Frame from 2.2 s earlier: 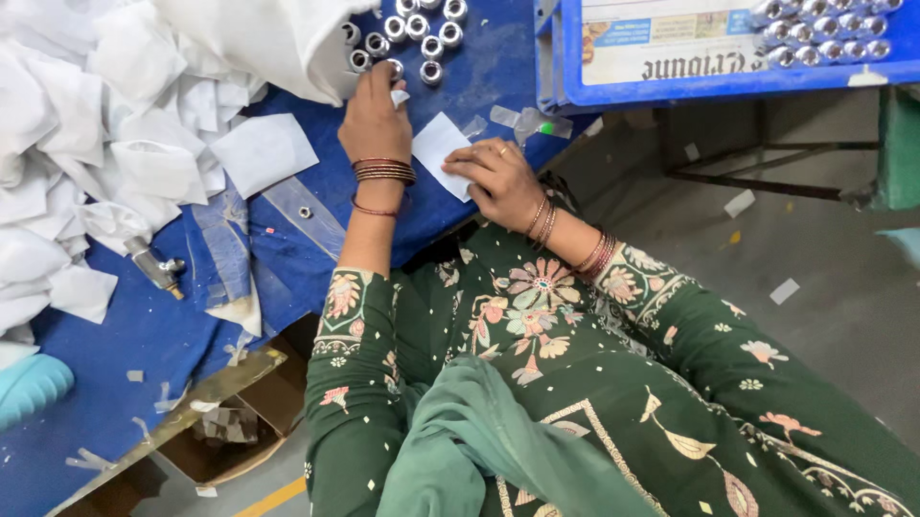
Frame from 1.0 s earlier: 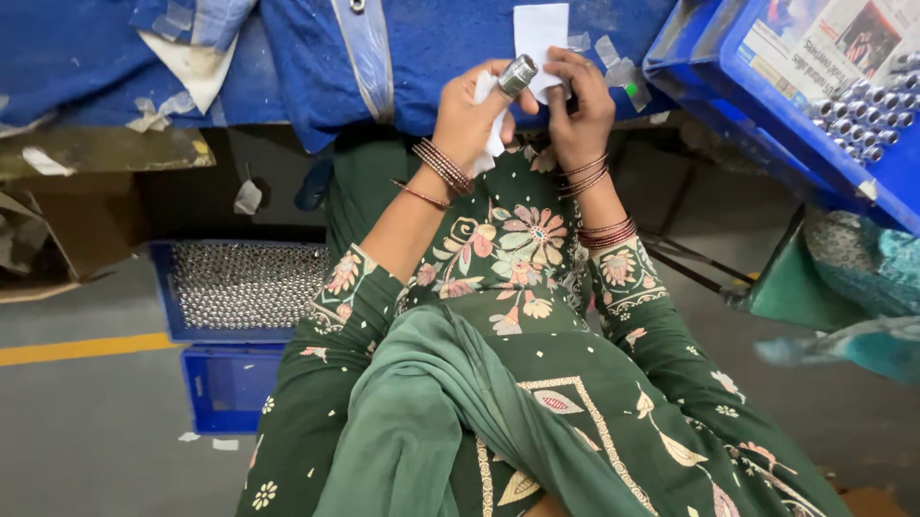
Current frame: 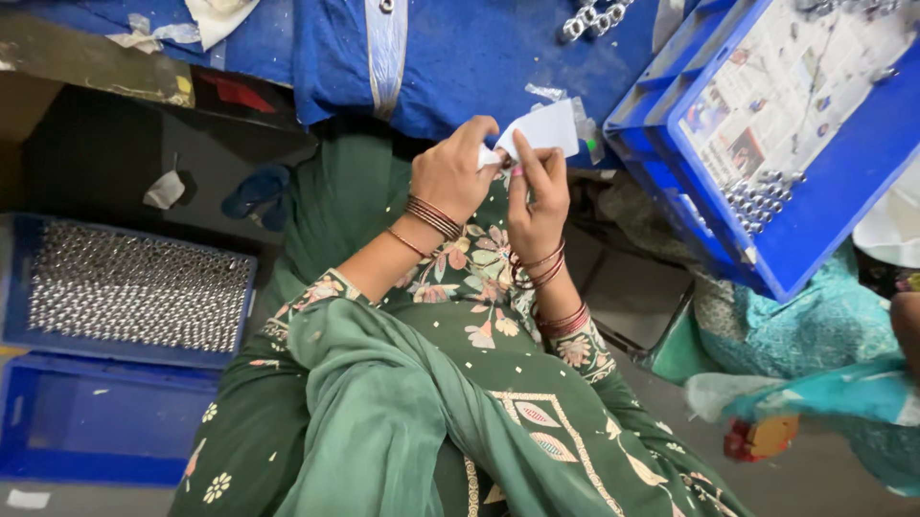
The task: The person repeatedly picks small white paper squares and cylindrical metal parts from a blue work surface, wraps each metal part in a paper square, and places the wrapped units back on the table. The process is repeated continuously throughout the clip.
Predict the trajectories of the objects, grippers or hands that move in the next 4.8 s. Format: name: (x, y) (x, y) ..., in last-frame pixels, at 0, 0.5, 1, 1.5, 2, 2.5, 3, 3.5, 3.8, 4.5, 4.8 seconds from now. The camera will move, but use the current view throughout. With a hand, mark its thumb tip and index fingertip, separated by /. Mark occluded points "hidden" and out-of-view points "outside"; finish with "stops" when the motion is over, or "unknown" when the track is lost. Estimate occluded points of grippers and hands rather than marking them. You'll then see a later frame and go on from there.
white paper square: (542, 132) (513, 156) (530, 158) (544, 167) (549, 168) (549, 169) (508, 191) hidden hidden hidden hidden
small bunch of white paper squares: (487, 157) (486, 158) (483, 159) (502, 188) (499, 200) (497, 208) (476, 194) (418, 172) (396, 165) (417, 171) (432, 179)
white paper square: hidden hidden hidden hidden hidden hidden hidden hidden hidden (444, 185) (473, 177)
left hand: (499, 154)/(488, 135) (524, 162)/(516, 159) (530, 166)/(509, 110) (511, 192)/(532, 175) (523, 192)/(532, 174) (498, 212)/(530, 182) (500, 201)/(488, 178) (441, 169)/(442, 158) (412, 143)/(413, 130) (434, 165)/(430, 143) (453, 175)/(452, 154)
right hand: (520, 170)/(518, 131) (542, 176)/(537, 139) (546, 169)/(540, 142) (545, 182)/(547, 157) (543, 188)/(550, 157) (550, 186)/(552, 153) (514, 213)/(504, 184) (673, 55)/(688, 0) (443, 162)/(440, 133) (447, 182)/(444, 172) (481, 173)/(480, 163)

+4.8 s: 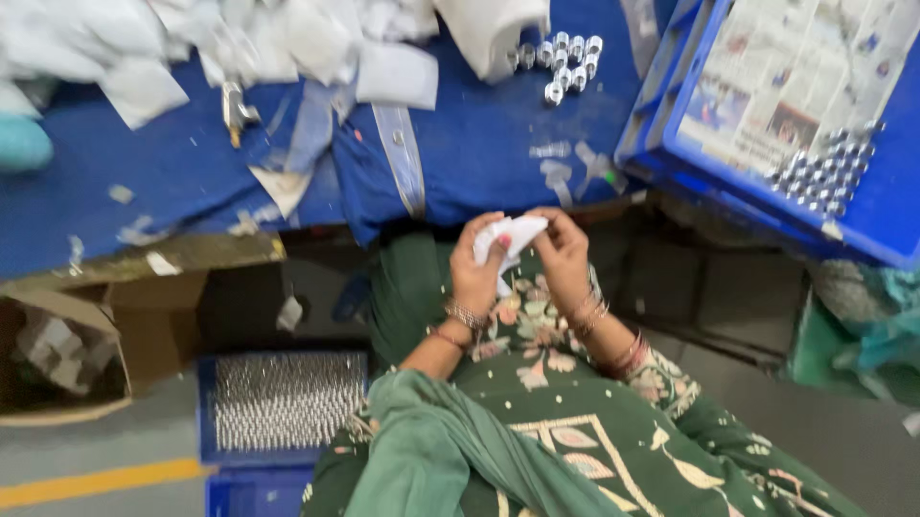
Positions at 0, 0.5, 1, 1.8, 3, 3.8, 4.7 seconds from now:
small bunch of white paper squares: (487, 246) (491, 251) (478, 259) (495, 257) (530, 138) hidden hidden
white paper square: (523, 233) (542, 235) (538, 253) (509, 217) (529, 199) (529, 181) (535, 189)
chrome cylindrical metal part: (553, 93) hidden hidden hidden hidden (514, 167) (537, 209)
left hand: (505, 236)/(499, 219) (513, 240)/(519, 236) (483, 246)/(502, 236) (519, 255)/(502, 254) (531, 144)/(527, 138) (509, 172)/(501, 160) (531, 219)/(517, 220)
right hand: (529, 227)/(527, 218) (571, 200)/(565, 197) (544, 224)/(544, 224) (525, 244)/(521, 229) (530, 216)/(541, 161) (539, 209)/(533, 169) (555, 211)/(543, 191)

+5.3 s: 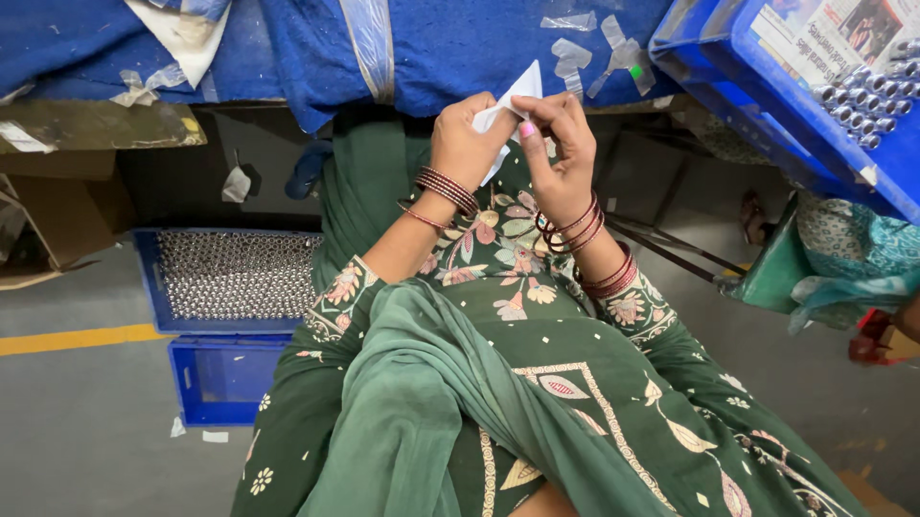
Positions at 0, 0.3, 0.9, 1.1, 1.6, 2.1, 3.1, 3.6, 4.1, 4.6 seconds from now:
small bunch of white paper squares: (490, 155) (495, 161) (480, 144) (483, 117) (503, 179) (509, 158) (502, 162) (445, 158) (384, 129) (469, 117)
white paper square: (517, 98) (509, 106) (528, 102) (537, 104) (540, 103) (537, 95) (533, 116) (545, 20) hidden hidden
white paper square: hidden hidden hidden hidden hidden hidden hidden hidden (427, 138) (509, 112)
left hand: (515, 112)/(498, 127) (524, 115)/(505, 135) (512, 99)/(495, 72) (505, 112)/(506, 84) (524, 155)/(529, 121) (515, 146)/(523, 117) (517, 146)/(515, 108) (458, 132)/(454, 112) (399, 105)/(401, 91) (481, 99)/(489, 74)
right hand: (525, 126)/(519, 102) (539, 120)/(540, 101) (547, 110)/(548, 75) (545, 119)/(544, 88) (537, 119)/(537, 81) (538, 123)/(549, 66) (538, 131)/(528, 103) (590, 31)/(564, 12) (435, 152)/(429, 116) (525, 117)/(512, 111)

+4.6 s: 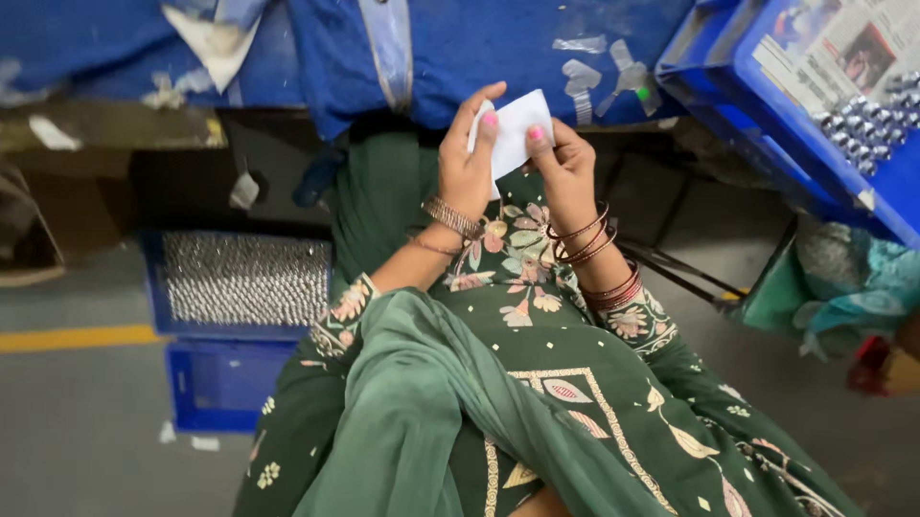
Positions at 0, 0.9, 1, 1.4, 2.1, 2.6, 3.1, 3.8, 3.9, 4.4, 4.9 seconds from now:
small bunch of white paper squares: (479, 132) hidden hidden hidden hidden hidden hidden (467, 161) (467, 163) hidden hidden
white paper square: (517, 129) (522, 84) (535, 96) (496, 81) (511, 53) (520, 48) (535, 40) (550, 31) (550, 32) (562, 59) (589, 72)
chrome cylindrical metal part: hidden hidden hidden hidden outside (506, 50) (509, 31) (482, 50) (479, 51) (538, 128) (535, 140)
left hand: (491, 115)/(499, 92) (530, 129)/(529, 117) (524, 126)/(521, 120) (523, 103)/(521, 97) outside (519, 47)/(510, 35) (512, 17)/outside (481, 64)/(488, 93) (479, 66)/(485, 97) (521, 130)/(512, 142) (518, 141)/(508, 147)
right hand: (533, 134)/(520, 128) (546, 127)/(545, 130) (541, 128)/(538, 130) (538, 103)/(543, 77) (529, 93)/(519, 70) (530, 89)/(529, 61) (552, 78)/(546, 50) (566, 67)/(564, 56) (566, 67)/(564, 57) (582, 52)/(578, 16) (600, 61)/(576, 43)

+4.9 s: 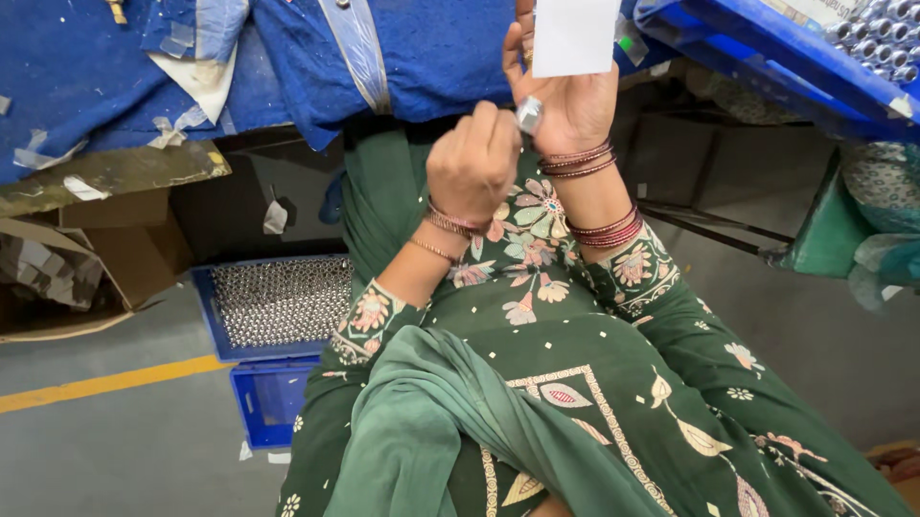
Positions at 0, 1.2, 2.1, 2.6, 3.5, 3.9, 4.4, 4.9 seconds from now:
small bunch of white paper squares: hidden (495, 144) (493, 147) (491, 219) (500, 184) (505, 164) (478, 200) (476, 208)
white paper square: (574, 34) (607, 58) (609, 54) (606, 62) (568, 62) (489, 79) (489, 92) (494, 124)
chrome cylindrical metal part: (528, 115) (530, 121) (524, 118) (518, 117) (530, 124) (546, 136) hidden hidden
left hand: (512, 119)/(502, 127) (520, 129)/(506, 130) (517, 124)/(515, 132) (517, 126)/(524, 148) (514, 129)/(504, 133) (525, 143)/(516, 142) (492, 114)/(487, 103) (503, 134)/(486, 111)
right hand: (583, 21)/(554, 7) (583, 49)/(565, 51) (616, 37)/(576, 21) (607, 40)/(568, 28) (568, 51)/(545, 41) (536, 75)/(533, 52) (514, 127)/(495, 85) (487, 181)/(458, 161)

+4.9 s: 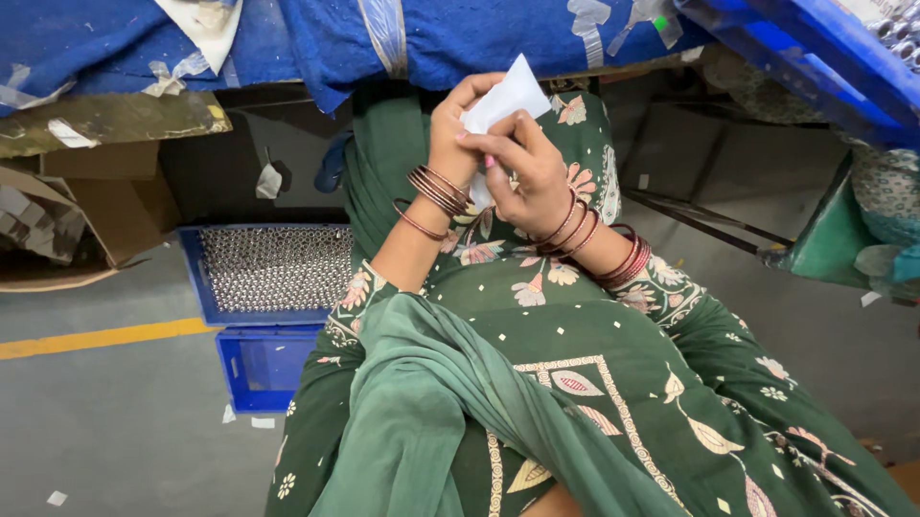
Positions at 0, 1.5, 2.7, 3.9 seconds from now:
small bunch of white paper squares: (482, 187) (489, 141) (454, 127) (492, 82)
white paper square: (507, 101) (549, 97) (525, 60) hidden
left hand: (515, 112)/(499, 86) (525, 134)/(532, 98) (485, 105)/(490, 94) (483, 85)/(461, 43)
right hand: (496, 160)/(469, 136) (547, 100)/(548, 62) (534, 66)/(532, 34) (517, 81)/(508, 63)

